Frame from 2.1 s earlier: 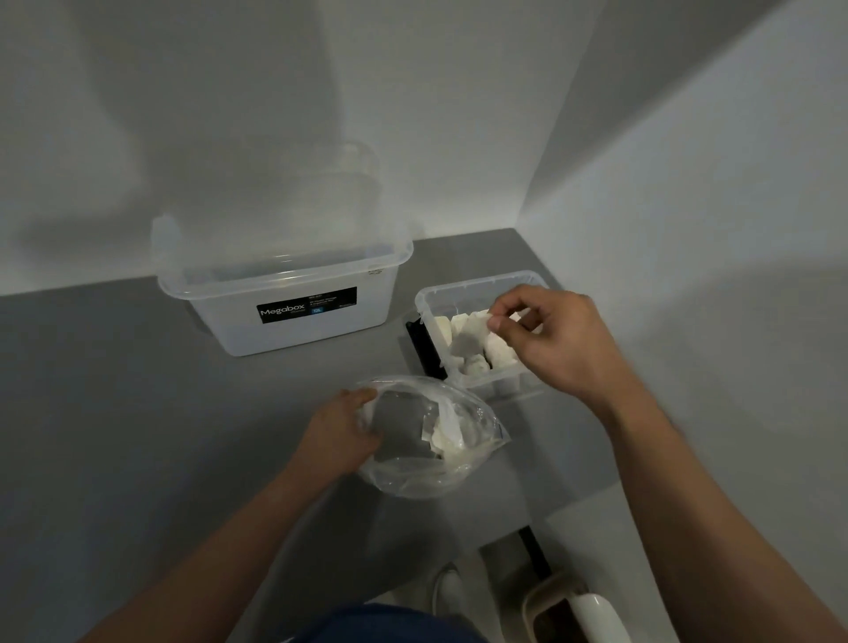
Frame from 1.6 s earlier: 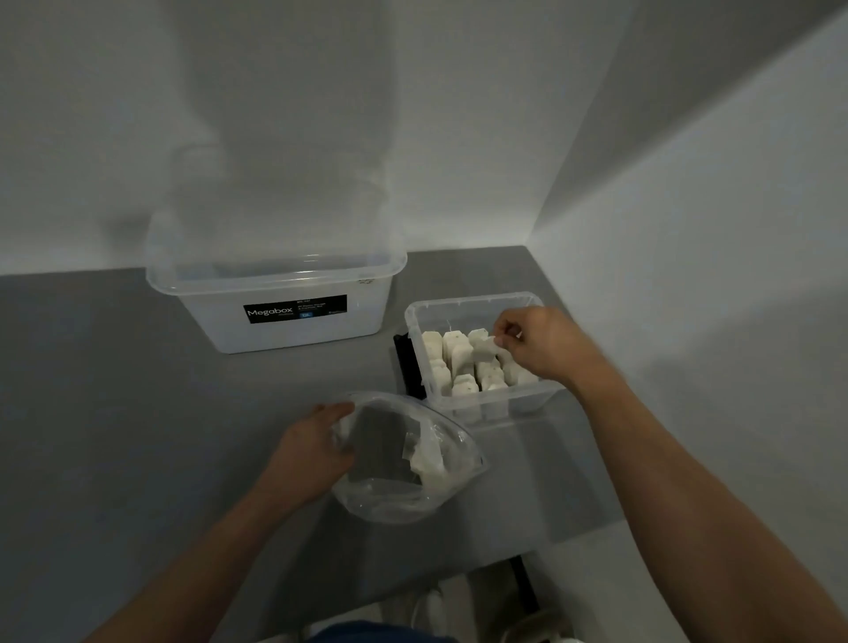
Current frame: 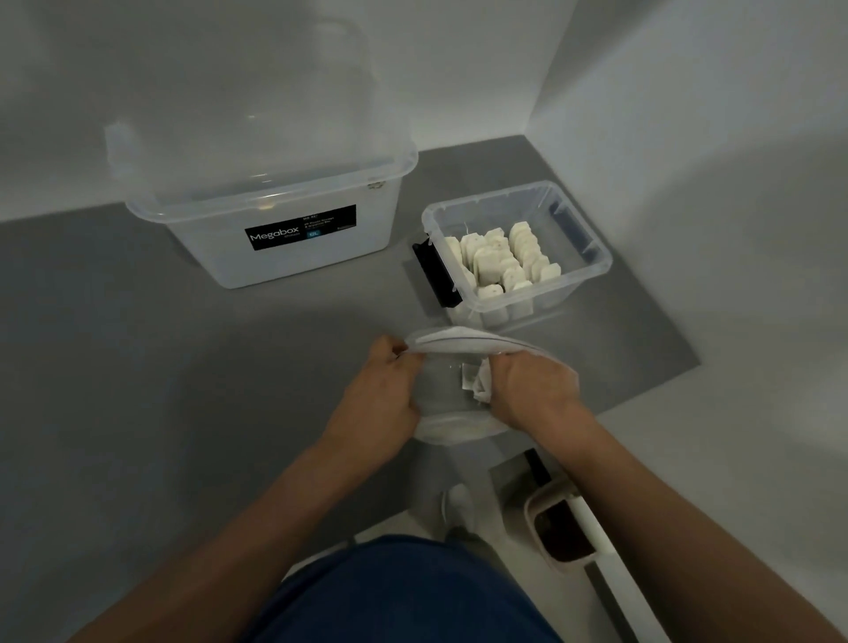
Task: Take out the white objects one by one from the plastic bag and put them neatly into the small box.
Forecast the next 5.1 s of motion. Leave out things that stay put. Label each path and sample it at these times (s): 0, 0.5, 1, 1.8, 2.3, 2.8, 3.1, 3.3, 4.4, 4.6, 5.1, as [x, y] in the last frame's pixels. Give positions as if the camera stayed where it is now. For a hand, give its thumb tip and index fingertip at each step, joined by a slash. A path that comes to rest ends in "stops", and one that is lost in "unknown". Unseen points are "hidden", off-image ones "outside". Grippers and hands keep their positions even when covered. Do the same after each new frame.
clear plastic zip bag: [464, 386] [464, 393] [447, 385] [423, 384] [426, 380] [414, 380] [417, 374] [417, 377] [440, 371] [438, 371] [416, 378]
white tea bag: hidden hidden hidden hidden hidden [416, 339] [412, 360] [418, 366] [490, 264] stops
left hand: [402, 398]/[426, 353] [399, 411]/[417, 361] [399, 394]/[398, 357] [378, 393]/[377, 397] [383, 391]/[383, 376] [409, 378]/[404, 348] [399, 371]/[396, 355] [405, 372]/[399, 354] [384, 369]/[385, 338] [381, 372]/[388, 341] [388, 388]/[389, 383]
right hand: [499, 387]/[498, 374] [480, 400]/[478, 382] [481, 407]/[461, 398] [449, 386]/[432, 361] [429, 380]/[413, 368] [422, 353]/[417, 348] [413, 364]/[410, 337] [429, 360]/[425, 360] [504, 258]/[498, 242] [499, 248]/[495, 238] [434, 387]/[439, 376]

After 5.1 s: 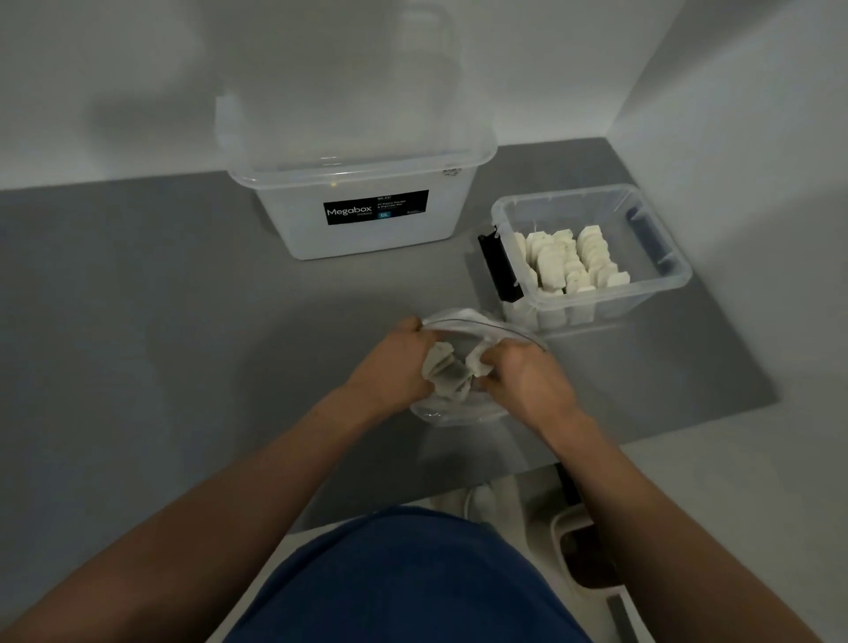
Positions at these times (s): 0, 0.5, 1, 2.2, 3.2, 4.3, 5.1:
clear plastic zip bag: [466, 367] [469, 365] [483, 364] [466, 360] [461, 357] [482, 357] [460, 365]
white tea bag: [478, 359] [480, 353] [587, 228] [551, 276] [551, 276] hidden hidden
white tea bag: hidden hidden hidden hidden [474, 355] [554, 285] [557, 282]
left hand: [437, 372]/[439, 368] [441, 390]/[435, 370] [454, 375]/[443, 331] [453, 380]/[448, 341] [443, 374]/[428, 344] [455, 366]/[429, 320] [427, 376]/[432, 351]
right hand: [482, 379]/[487, 370] [487, 367]/[491, 366] [616, 230]/[607, 228] [477, 349]/[469, 348] [488, 346]/[484, 347] [566, 273]/[564, 275] [475, 389]/[461, 381]

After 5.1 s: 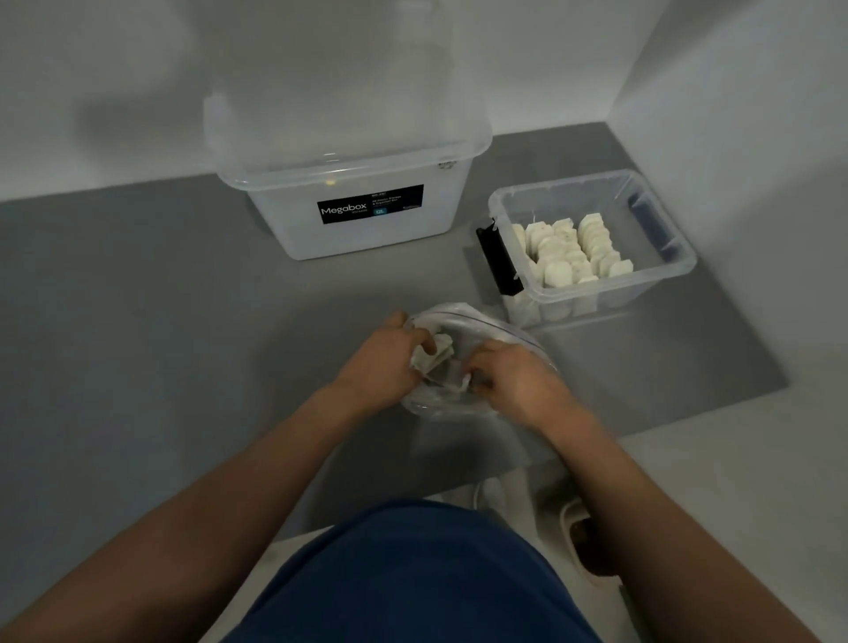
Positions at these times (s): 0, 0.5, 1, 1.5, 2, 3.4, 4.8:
clear plastic zip bag: [461, 361] [459, 363] [465, 365] [487, 358] [485, 358] [475, 372] [498, 366]
white tea bag: hidden [457, 362] [456, 343] [570, 226] [561, 272] stops
white tea bag: hidden hidden [476, 386] [476, 386] [476, 386] [470, 391] [522, 286]
left hand: [428, 374]/[433, 348] [429, 384]/[430, 343] [449, 358]/[445, 352] [442, 355]/[440, 326] [444, 358]/[438, 324] [448, 397]/[448, 347] [466, 358]/[459, 334]
right hand: [477, 384]/[463, 376] [476, 354]/[469, 352] [472, 330]/[465, 327] [603, 210]/[597, 208] [566, 270]/[561, 274] [484, 389]/[480, 383] [544, 277]/[539, 266]

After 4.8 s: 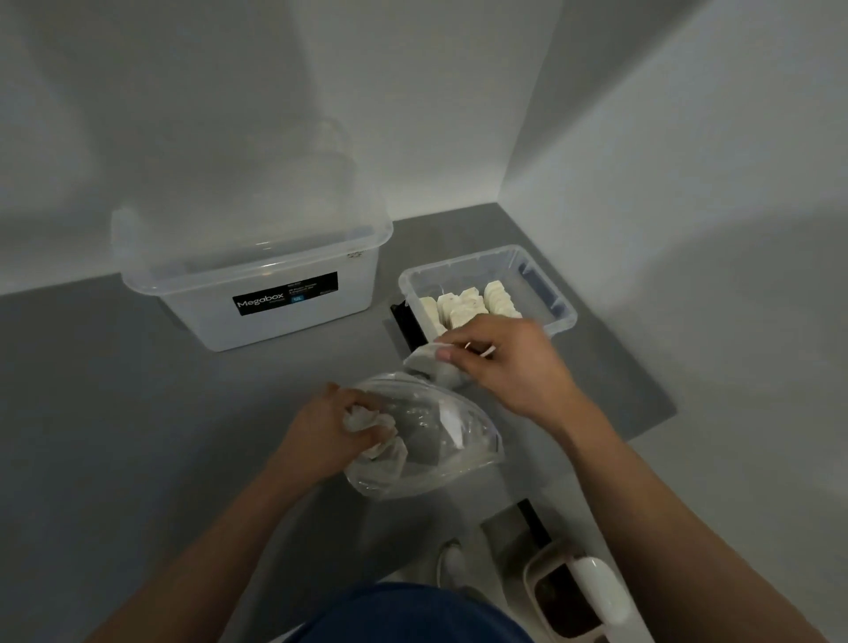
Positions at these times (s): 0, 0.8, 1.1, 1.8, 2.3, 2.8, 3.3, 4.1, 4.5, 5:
clear plastic zip bag: [421, 435] [423, 426] [423, 428] [410, 434] [398, 440] [386, 440] [396, 437] [412, 420] [411, 421] [400, 428]
white tea bag: [427, 359] [480, 301] [472, 296] stops
white tea bag: hidden hidden hidden [368, 428] [359, 428] [364, 421] [382, 385] [482, 309] stops
left hand: [390, 431]/[381, 409] [380, 428]/[382, 406] [367, 434]/[382, 406] [377, 442]/[378, 405] [367, 442]/[371, 415] [366, 451]/[356, 416] [376, 427]/[361, 412] [387, 419]/[371, 405] [360, 424]/[364, 403] [365, 437]/[362, 401]
right hand: [443, 350]/[438, 340] [486, 287]/[478, 290] [489, 274]/[491, 280] [388, 417]/[386, 421] [370, 429]/[374, 427] [383, 413]/[379, 411] [398, 375]/[394, 368] [482, 296]/[479, 291] [488, 277]/[484, 265] [384, 419]/[377, 421]

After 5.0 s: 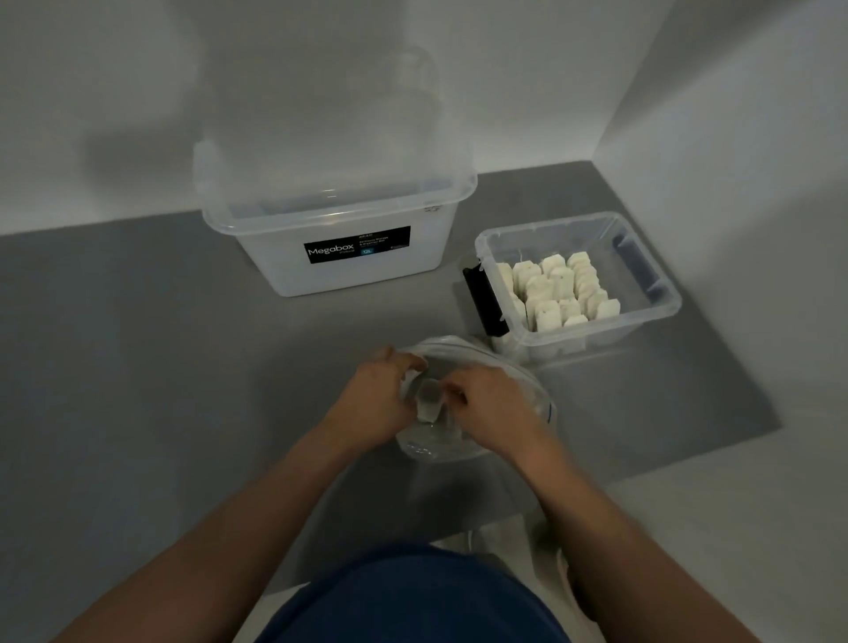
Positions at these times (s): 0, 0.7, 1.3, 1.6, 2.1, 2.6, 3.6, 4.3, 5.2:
clear plastic zip bag: [461, 399] [452, 406] [448, 401] [448, 403] [453, 408] [468, 395] [462, 390] [448, 412] [442, 406]
white tea bag: [428, 400] [429, 405] [429, 370] [427, 379] [442, 382] [581, 242] [567, 288] stops
left hand: [425, 404]/[424, 366] [416, 414]/[412, 369] [415, 375]/[413, 374] [422, 390]/[418, 379] [437, 394]/[433, 385] [430, 383]/[424, 363] [402, 398]/[409, 354] [419, 445]/[413, 379] [408, 431]/[410, 375]
right hand: [445, 387]/[437, 388] [448, 398]/[423, 388] [437, 389]/[444, 384] [435, 387]/[441, 396] [449, 375]/[444, 371] [598, 232]/[598, 232] [596, 259]/[595, 252] [455, 439]/[448, 427] [436, 392]/[435, 390]

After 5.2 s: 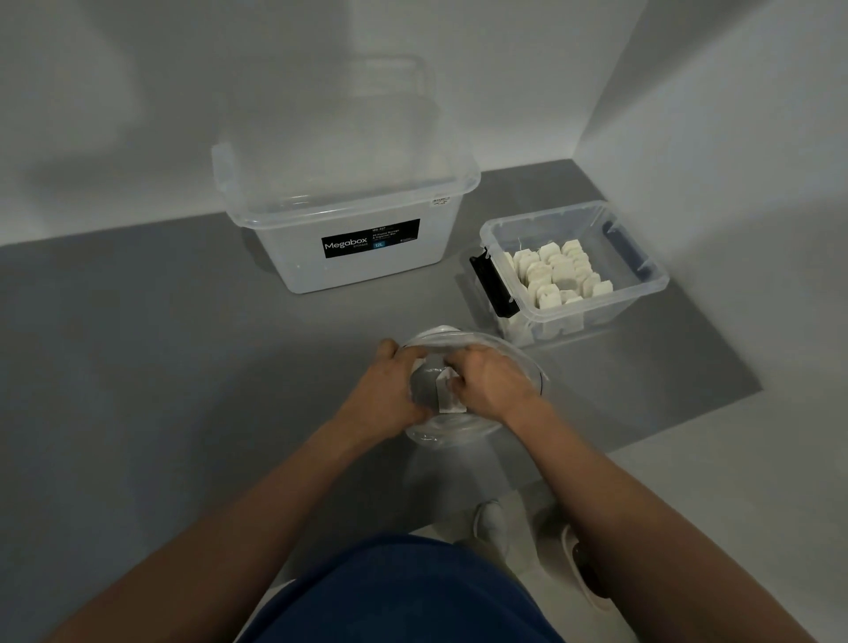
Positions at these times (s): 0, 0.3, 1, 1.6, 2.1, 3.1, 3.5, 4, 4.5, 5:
clear plastic zip bag: [461, 384] [469, 375] [484, 370] [479, 371] [452, 375] [433, 368] [436, 374] [433, 377] [432, 381] [453, 348]
white tea bag: [449, 391] [456, 391] [590, 241] [563, 273] [563, 273] [563, 273] [563, 273] [563, 273] [563, 273] hidden
white tea bag: [420, 360] [418, 361] [432, 350] [429, 350] [417, 356] [395, 367] [391, 364] [389, 363] [416, 364] [570, 235]
left hand: [431, 409]/[428, 358] [453, 395]/[432, 339] [446, 384]/[440, 333] [436, 391]/[432, 342] [431, 381]/[419, 343] [374, 363]/[392, 356] [389, 373]/[394, 365] [398, 390]/[394, 369] [417, 379]/[409, 373] [424, 355]/[404, 344]
right hand: [452, 375]/[450, 373] [463, 376]/[456, 373] [616, 217]/[607, 222] [584, 247]/[575, 237] [444, 363]/[420, 365] [409, 368]/[401, 350] [392, 380]/[394, 361] [393, 381]/[392, 364] [424, 358]/[421, 353] [598, 225]/[591, 218]

